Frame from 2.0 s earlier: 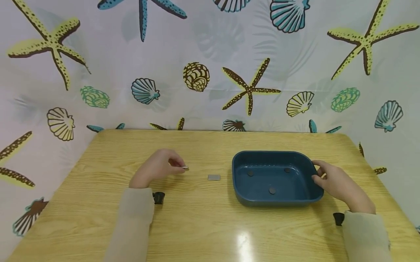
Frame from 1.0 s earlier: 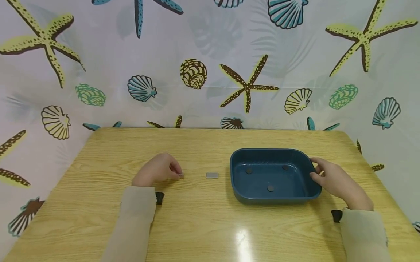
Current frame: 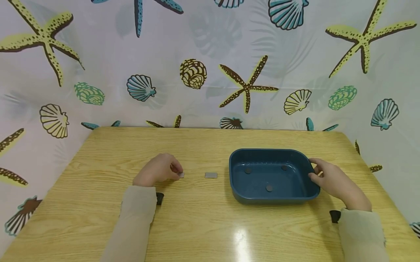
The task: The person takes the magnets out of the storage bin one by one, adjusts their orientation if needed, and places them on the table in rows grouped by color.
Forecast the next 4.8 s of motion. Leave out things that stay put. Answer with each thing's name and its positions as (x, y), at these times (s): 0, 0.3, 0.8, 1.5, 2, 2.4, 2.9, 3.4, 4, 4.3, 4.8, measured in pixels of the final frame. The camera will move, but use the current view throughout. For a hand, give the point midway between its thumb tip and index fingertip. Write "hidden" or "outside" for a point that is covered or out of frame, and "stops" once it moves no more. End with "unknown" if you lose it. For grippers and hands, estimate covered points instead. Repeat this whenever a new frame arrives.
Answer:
left hand: (174, 171) (175, 168) (191, 158) (225, 161) (245, 171) (249, 174) (251, 177) (253, 179) (255, 182) (255, 183) (255, 179)

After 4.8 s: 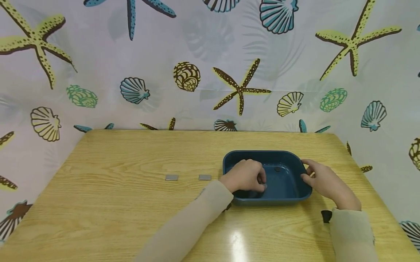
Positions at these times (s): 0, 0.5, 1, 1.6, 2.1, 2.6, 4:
dark round magnet: (264, 186) (263, 177) (252, 172) (234, 172) (218, 171) (208, 174) (207, 189)
left hand: (248, 180) (246, 173) (236, 170) (220, 170) (207, 169) (197, 172) (197, 184)

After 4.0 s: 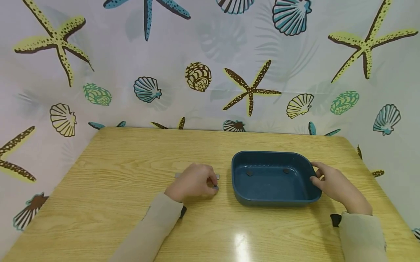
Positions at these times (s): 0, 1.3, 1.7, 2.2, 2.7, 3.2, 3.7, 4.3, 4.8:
dark round magnet: (249, 173) (249, 173) (249, 173) hidden hidden hidden hidden hidden (262, 180)
left hand: (205, 183) (216, 168) (226, 164) (236, 165) (240, 167) (239, 170) (243, 173) (248, 175) (250, 178)

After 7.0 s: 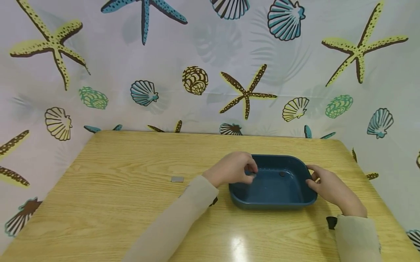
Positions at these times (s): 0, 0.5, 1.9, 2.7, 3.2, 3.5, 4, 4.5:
dark round magnet: (253, 175) (244, 172) (204, 175) (193, 190) (192, 191) stops
left hand: (240, 172) (232, 169) (196, 173) (186, 185) (184, 187) (183, 187) (186, 183) (201, 172)

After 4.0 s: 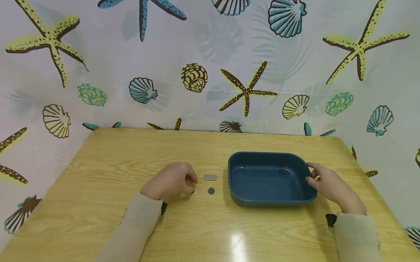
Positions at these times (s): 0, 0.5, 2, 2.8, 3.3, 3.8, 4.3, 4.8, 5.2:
left hand: (186, 181) (200, 170) (258, 158) (267, 160) (267, 166) (265, 172) stops

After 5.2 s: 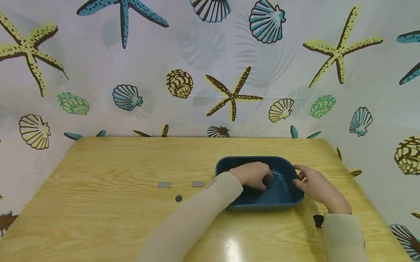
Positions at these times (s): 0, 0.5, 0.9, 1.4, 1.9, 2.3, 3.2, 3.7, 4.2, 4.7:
dark round magnet: (268, 180) (268, 185) (269, 186) (271, 187) (272, 187) (272, 182) (269, 165) (256, 160) (237, 160) (219, 163)
left hand: (252, 178) (251, 180) (252, 181) (254, 182) (255, 182) (255, 178) (253, 162) (242, 159) (223, 159) (207, 161)

